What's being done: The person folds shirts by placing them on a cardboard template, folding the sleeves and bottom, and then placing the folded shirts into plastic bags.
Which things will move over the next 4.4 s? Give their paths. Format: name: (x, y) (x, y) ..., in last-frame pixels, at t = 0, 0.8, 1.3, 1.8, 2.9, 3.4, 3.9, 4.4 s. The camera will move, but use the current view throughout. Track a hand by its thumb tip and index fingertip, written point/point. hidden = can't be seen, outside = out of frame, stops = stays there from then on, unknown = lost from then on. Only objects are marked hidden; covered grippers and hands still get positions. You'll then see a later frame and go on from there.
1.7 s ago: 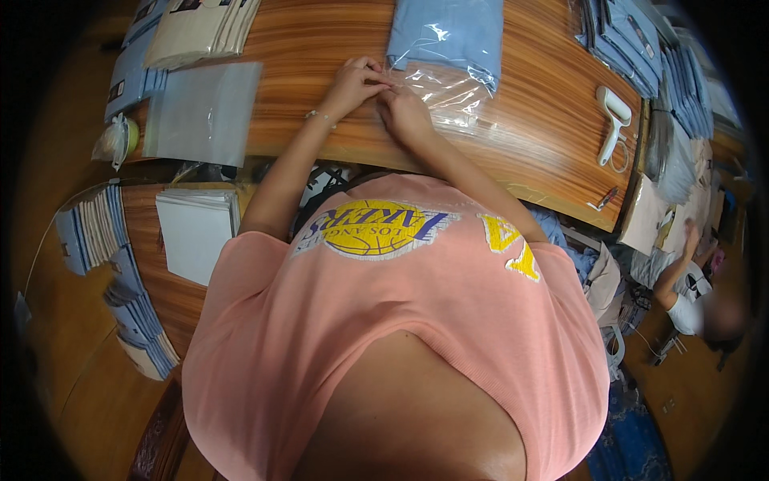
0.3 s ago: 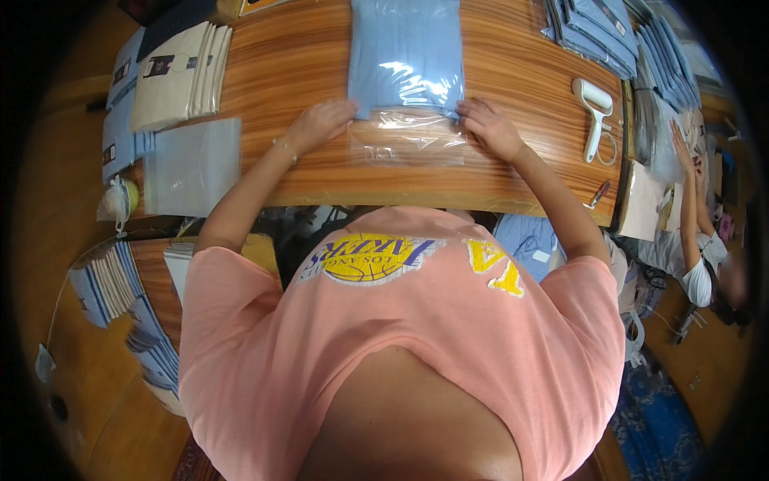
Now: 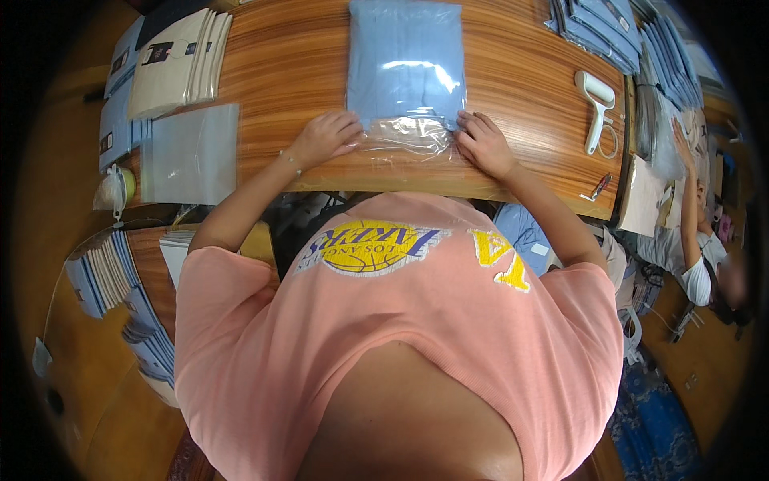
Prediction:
folded blue shirt in clear plastic bag: (406, 65) (408, 52) (408, 50) (406, 48) (412, 11) (424, 73) (417, 76) (416, 78)
left hand: (356, 144)/(357, 127) (352, 70)/(350, 73) (354, 69)/(351, 72) (359, 69)/(347, 59) (364, 13)/(353, 4) (410, 6)/outside (419, 24)/(404, 6) (418, 26)/(407, 9)
right hand: (460, 141)/(461, 133) (468, 73)/(466, 76) (465, 68)/(465, 74) (457, 70)/(462, 64) (467, 28)/(475, 13) (447, 11)/(456, 3) (423, 25)/(434, 10) (423, 28)/(430, 12)

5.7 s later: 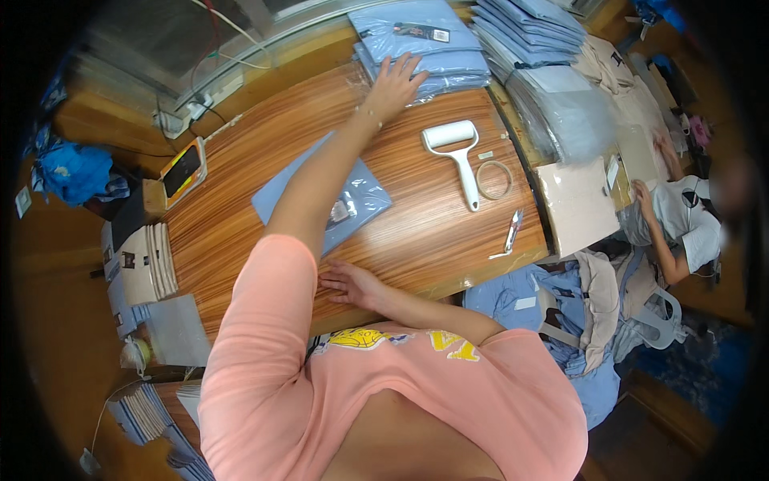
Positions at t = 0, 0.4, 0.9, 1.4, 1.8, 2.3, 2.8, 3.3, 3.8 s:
folded blue shirt in clear plastic bag: (342, 196) (332, 199) (365, 159) (435, 80) (436, 84) hidden hidden hidden hidden
small stack of bagged blue shirts: (415, 34) (442, 20) (438, 15) (419, 30) (426, 42) (424, 36) stops
left hand: (413, 81)/(423, 70) (408, 10)/(416, 9) (399, 1)/outside (411, 73)/(422, 45) (403, 83)/(428, 55) (449, 409)/(470, 395) outside (597, 396)/(599, 380) (517, 347)/(521, 332)
right hand: (334, 266)/(325, 262) (347, 237)/(341, 235) (388, 152)/(387, 146) (438, 53)/(440, 52) (456, 168)/(463, 145) (433, 213)/(440, 188) (409, 343)/(413, 326) (500, 331)/(500, 330) (517, 326)/(519, 325)

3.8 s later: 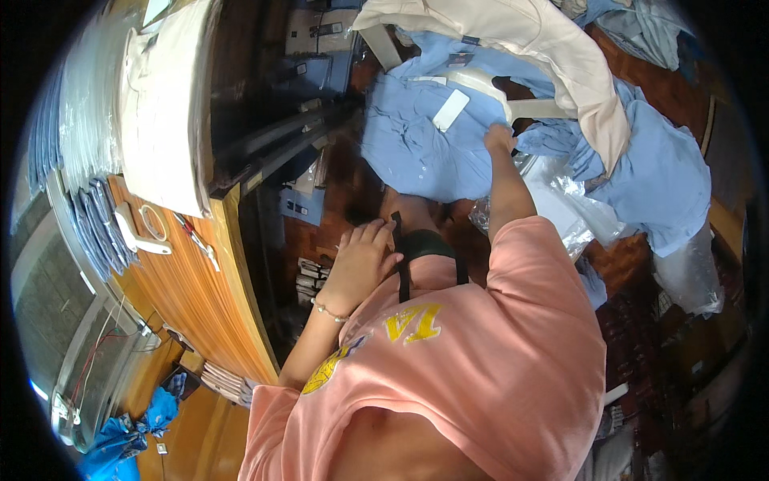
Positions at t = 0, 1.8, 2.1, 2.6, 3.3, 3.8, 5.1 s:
light blue long-sleeved shirt: (435, 135) (403, 453) (417, 453) (431, 416) (525, 406) (402, 252) (105, 274)
left hand: (398, 256)/(393, 224) (346, 265)/(357, 256) (430, 280)/(436, 261) (380, 221)/(382, 209) (242, 203)/(238, 187) (319, 185)/(328, 172) (91, 408)/(87, 393)
right hand: (485, 132)/(491, 126) (576, 462)/(586, 451) outside (510, 458)/(529, 439) (629, 331)/(650, 323) (538, 209)/(541, 191) unknown

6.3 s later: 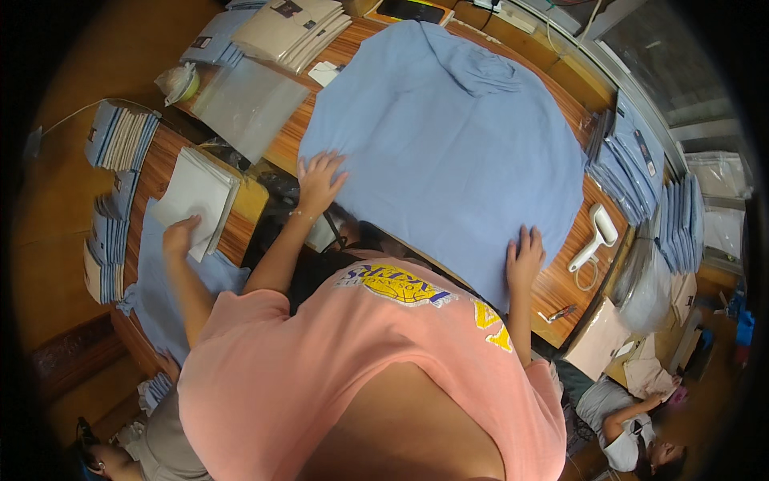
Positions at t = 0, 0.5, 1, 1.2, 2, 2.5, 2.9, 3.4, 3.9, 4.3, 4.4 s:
light blue long-sleeved shirt: (445, 156) (421, 154) (422, 149) (426, 145) (443, 155) (439, 152) (443, 141) (424, 143) (411, 150) stops
left hand: (344, 174)/(339, 151) (341, 123)/(329, 104) (386, 65)/(387, 54) (385, 54)/(391, 54) (378, 86)/(381, 67) (391, 56)/(397, 44) (364, 117)/(364, 97) (324, 135)/(318, 113) (264, 139)/(255, 129) (217, 190)/(210, 188) (210, 191)/(206, 187)
right hand: (516, 245)/(529, 230) (490, 71)/(502, 62) (517, 144)/(527, 133) (526, 166)/(538, 155) (568, 138)/(573, 135) (548, 145)/(556, 135) (533, 210)/(553, 196) (512, 273)/(538, 268) (423, 152)/(424, 132) (394, 162)/(394, 143) (393, 163)/(393, 143)

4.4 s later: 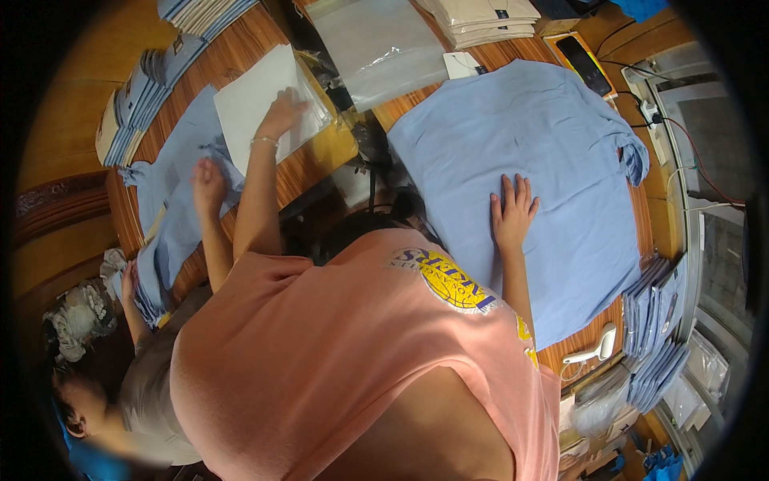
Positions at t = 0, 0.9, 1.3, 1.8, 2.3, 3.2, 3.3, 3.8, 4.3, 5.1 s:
light blue long-sleeved shirt: (523, 186) (523, 186) (523, 186) (523, 186) (523, 186) (523, 186) (523, 186) (523, 186) (532, 212) (556, 207)
cardboard template sheet: (264, 108) (537, 166) (521, 125) (522, 123) (527, 124) (532, 133) (536, 135) (568, 157) stops
left hand: (293, 104)/(288, 96) (451, 85)/(464, 68) (468, 141)/(489, 121) (468, 139)/(485, 121) (468, 144)/(484, 121) (474, 144)/(481, 120) (477, 144)/(483, 119) (401, 192)/(401, 199) (393, 156)/(399, 162) (545, 179)/(551, 171)
right hand: (496, 196)/(507, 178) (557, 211)/(557, 204) (536, 171)/(540, 170) (532, 175)/(547, 167) (532, 178)/(548, 168) (529, 178)/(545, 170) (532, 179)/(547, 170) (455, 366)/(466, 364) (487, 365)/(490, 361) (581, 327)/(591, 317)

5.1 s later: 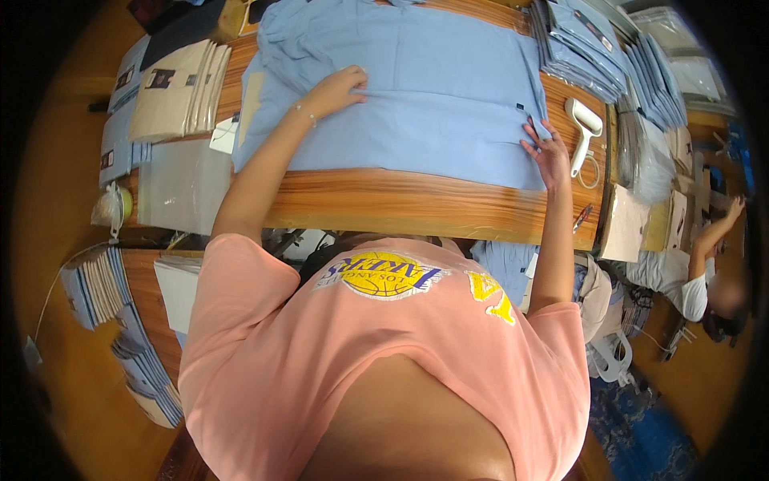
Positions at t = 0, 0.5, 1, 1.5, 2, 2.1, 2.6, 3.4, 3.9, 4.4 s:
light blue long-sleeved shirt: (396, 102) (399, 100) (392, 130) (368, 128) (361, 129) (362, 130) (384, 142) (400, 143) (409, 135) (403, 133)
left hand: (363, 100)/(358, 90) (367, 89)/(361, 80) (363, 134)/(358, 117) (272, 127)/(260, 119) (281, 140)/(271, 123) (274, 135)/(265, 119) (281, 156)/(300, 152) (239, 190)/(248, 186) (328, 159)/(324, 135) (310, 35)/(293, 35)
right hand: (543, 139)/(542, 120) (532, 125)/(545, 109) (510, 172)/(525, 152) (306, 35)/(309, 24) outside outside (487, 180)/(479, 167) (481, 185)/(481, 179) (514, 158)/(526, 138) (529, 75)/(526, 67)

